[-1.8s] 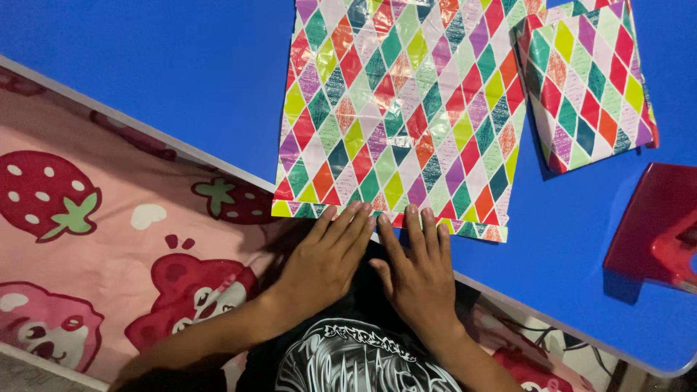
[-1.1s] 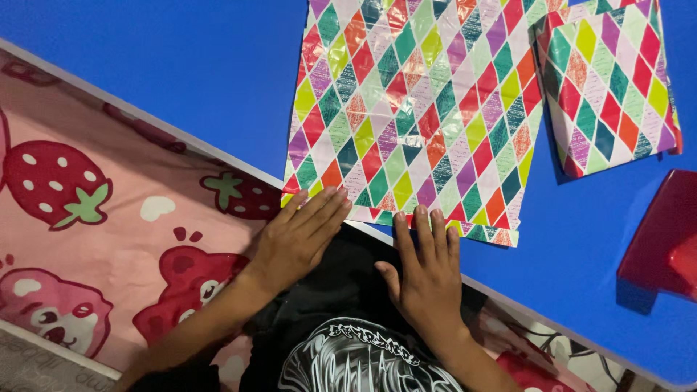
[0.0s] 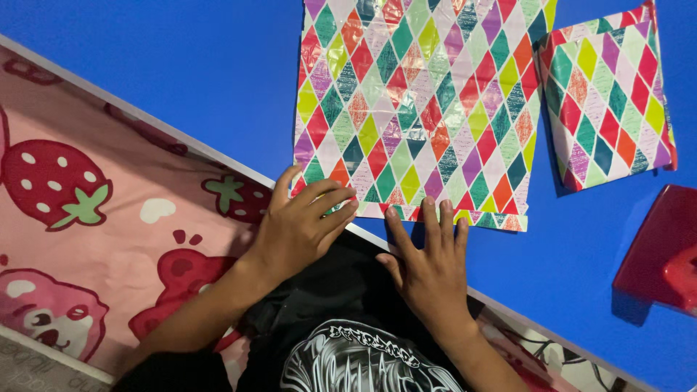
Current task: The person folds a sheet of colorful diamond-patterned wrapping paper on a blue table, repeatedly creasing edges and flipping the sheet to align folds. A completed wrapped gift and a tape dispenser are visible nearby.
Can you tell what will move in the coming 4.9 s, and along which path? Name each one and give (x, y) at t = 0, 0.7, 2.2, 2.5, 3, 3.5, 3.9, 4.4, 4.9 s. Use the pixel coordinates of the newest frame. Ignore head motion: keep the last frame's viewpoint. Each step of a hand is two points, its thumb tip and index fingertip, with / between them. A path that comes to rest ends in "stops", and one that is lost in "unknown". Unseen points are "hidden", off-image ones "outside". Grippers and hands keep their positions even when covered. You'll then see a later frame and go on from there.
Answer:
diamond-patterned wrapping paper sheet with white back: (419, 105) (417, 105) (421, 99) (431, 83) (430, 80) (429, 80) (429, 77) (419, 73) (418, 66)
left hand: (346, 219)/(353, 203) (363, 247)/(361, 210) (358, 245)/(360, 215) (332, 211)/(318, 177) (333, 212)/(326, 177) (359, 220)/(339, 176) (354, 219)/(337, 174) (359, 225)/(352, 181) (347, 217)/(342, 183)
right hand: (379, 255)/(391, 209) (382, 252)/(390, 209) (373, 249)/(405, 199) (376, 235)/(405, 183) (378, 235)/(406, 183) (367, 231)/(404, 184) (343, 235)/(367, 176) (366, 236)/(397, 181) (433, 235)/(465, 199)

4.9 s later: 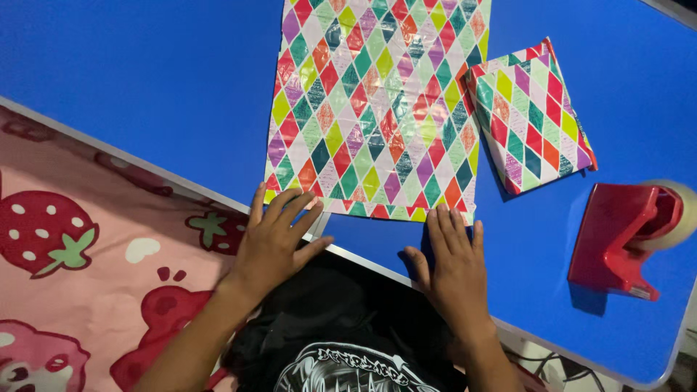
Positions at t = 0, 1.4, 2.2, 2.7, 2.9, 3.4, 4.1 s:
diamond-patterned wrapping paper sheet with white back: (377, 98) (401, 111) (378, 119) (382, 121) (380, 125) (381, 129) (380, 121)
left hand: (325, 238)/(318, 207) (313, 179)/(280, 126) (327, 245)/(341, 231) (334, 243)/(348, 227) (344, 251)/(357, 231) (350, 265)/(357, 229) (363, 277)/(359, 230)
right hand: (409, 249)/(433, 213) (401, 258)/(381, 256) (408, 251)/(406, 236) (406, 246)/(401, 230) (405, 244)/(403, 229) (374, 277)/(380, 237) (386, 268)/(389, 227)

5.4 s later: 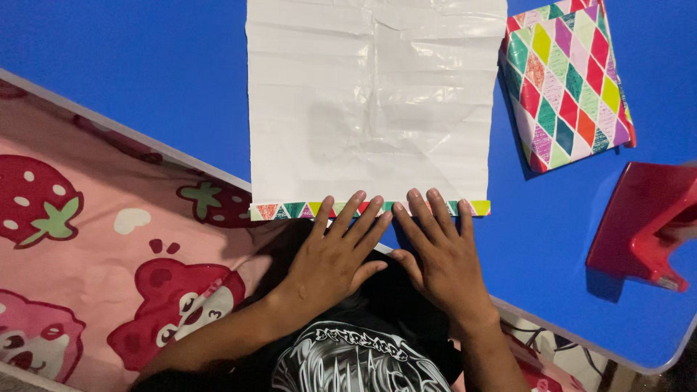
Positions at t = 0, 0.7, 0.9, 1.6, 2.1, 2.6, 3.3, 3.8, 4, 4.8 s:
diamond-patterned wrapping paper sheet with white back: (372, 91) (373, 92) (368, 93) (367, 97) (364, 96) (363, 95) (372, 88) (390, 89) stops
left hand: (384, 267)/(386, 211) (380, 234)/(389, 221) (381, 233)/(385, 220) (393, 273)/(400, 220) (389, 272)/(399, 219) (390, 273)/(398, 218) (398, 269)/(407, 213) (368, 255)/(360, 203) (371, 254)/(362, 202) (385, 259)/(387, 208)
right hand: (393, 252)/(398, 205) (441, 242)/(440, 227) (442, 238)/(445, 223) (402, 264)/(419, 226) (401, 264)/(434, 224) (407, 261)/(434, 220) (405, 243)/(448, 209) (400, 246)/(443, 208) (392, 253)/(419, 210) (389, 250)/(408, 207)

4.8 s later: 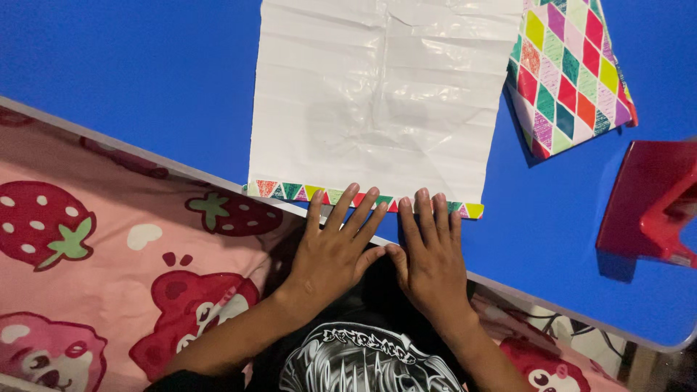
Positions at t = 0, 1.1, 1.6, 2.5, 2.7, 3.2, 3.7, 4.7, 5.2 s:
diamond-patterned wrapping paper sheet with white back: (379, 85) (376, 97) (375, 98) (369, 97) (370, 94) (362, 94) (355, 97) (361, 92) (372, 82)
left hand: (386, 252)/(384, 202) (371, 240)/(366, 207) (367, 216)/(363, 210) (374, 251)/(373, 213) (371, 253)/(371, 210) (376, 257)/(381, 213) (381, 261)/(381, 217) (380, 260)/(371, 210) (365, 259)/(365, 207)
right hand: (389, 243)/(405, 199) (391, 252)/(396, 219) (387, 254)/(392, 215) (376, 253)/(384, 209) (378, 254)/(386, 209) (381, 252)/(396, 206) (403, 250)/(436, 207) (400, 250)/(426, 206) (362, 254)/(378, 206)

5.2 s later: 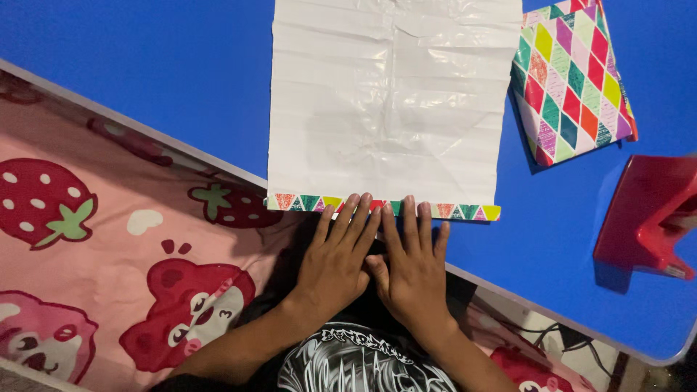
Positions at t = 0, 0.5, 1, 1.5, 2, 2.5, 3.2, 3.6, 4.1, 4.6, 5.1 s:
diamond-patterned wrapping paper sheet with white back: (390, 87) (402, 94) (409, 96) (407, 96) (408, 95) (408, 98) (405, 97) (405, 97) (406, 98) stops
left hand: (370, 261)/(374, 209) (364, 250)/(361, 208) (344, 217)/(348, 190) (336, 198)/(328, 196) (340, 209)/(340, 192) (353, 217)/(346, 196) (341, 225)/(352, 202) (371, 266)/(368, 227) (378, 266)/(366, 219) (357, 252)/(350, 207) (320, 227)/(303, 186)
right hand: (368, 256)/(388, 209) (365, 255)/(380, 211) (365, 254)/(377, 211) (361, 257)/(377, 211) (359, 258)/(378, 211) (359, 259)/(377, 212) (357, 259)/(374, 212) (373, 258)/(376, 212) stops

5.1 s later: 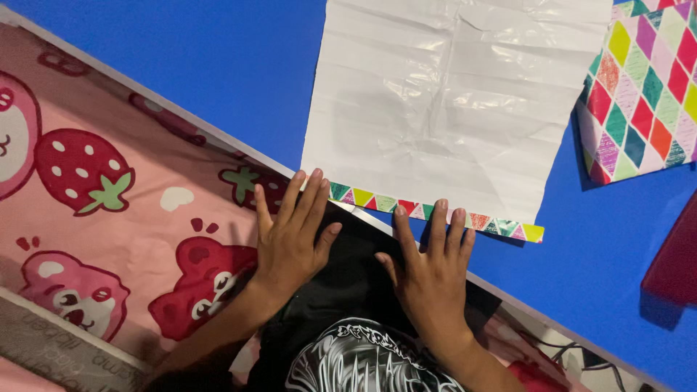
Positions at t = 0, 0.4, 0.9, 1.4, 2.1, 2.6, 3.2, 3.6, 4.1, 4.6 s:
diamond-patterned wrapping paper sheet with white back: (444, 91) (449, 93) (452, 90) (437, 84) (425, 72) (420, 72) (418, 50) (416, 52) (425, 61) (424, 66)
left hand: (340, 225)/(325, 182) (325, 203)/(326, 183) (320, 197)/(321, 189) (343, 216)/(345, 203) (356, 229)/(362, 214) (348, 229)/(358, 213) (346, 216)/(346, 203) (344, 223)/(351, 207) (351, 221)/(351, 206) (351, 224)/(352, 211)
right hand: (379, 255)/(401, 208) (378, 255)/(400, 206) (376, 255)/(396, 202) (382, 253)/(397, 198) (377, 259)/(406, 199) (369, 258)/(386, 200) (366, 247)/(389, 179) (363, 254)/(367, 194) (353, 257)/(362, 202) (359, 256)/(365, 208)

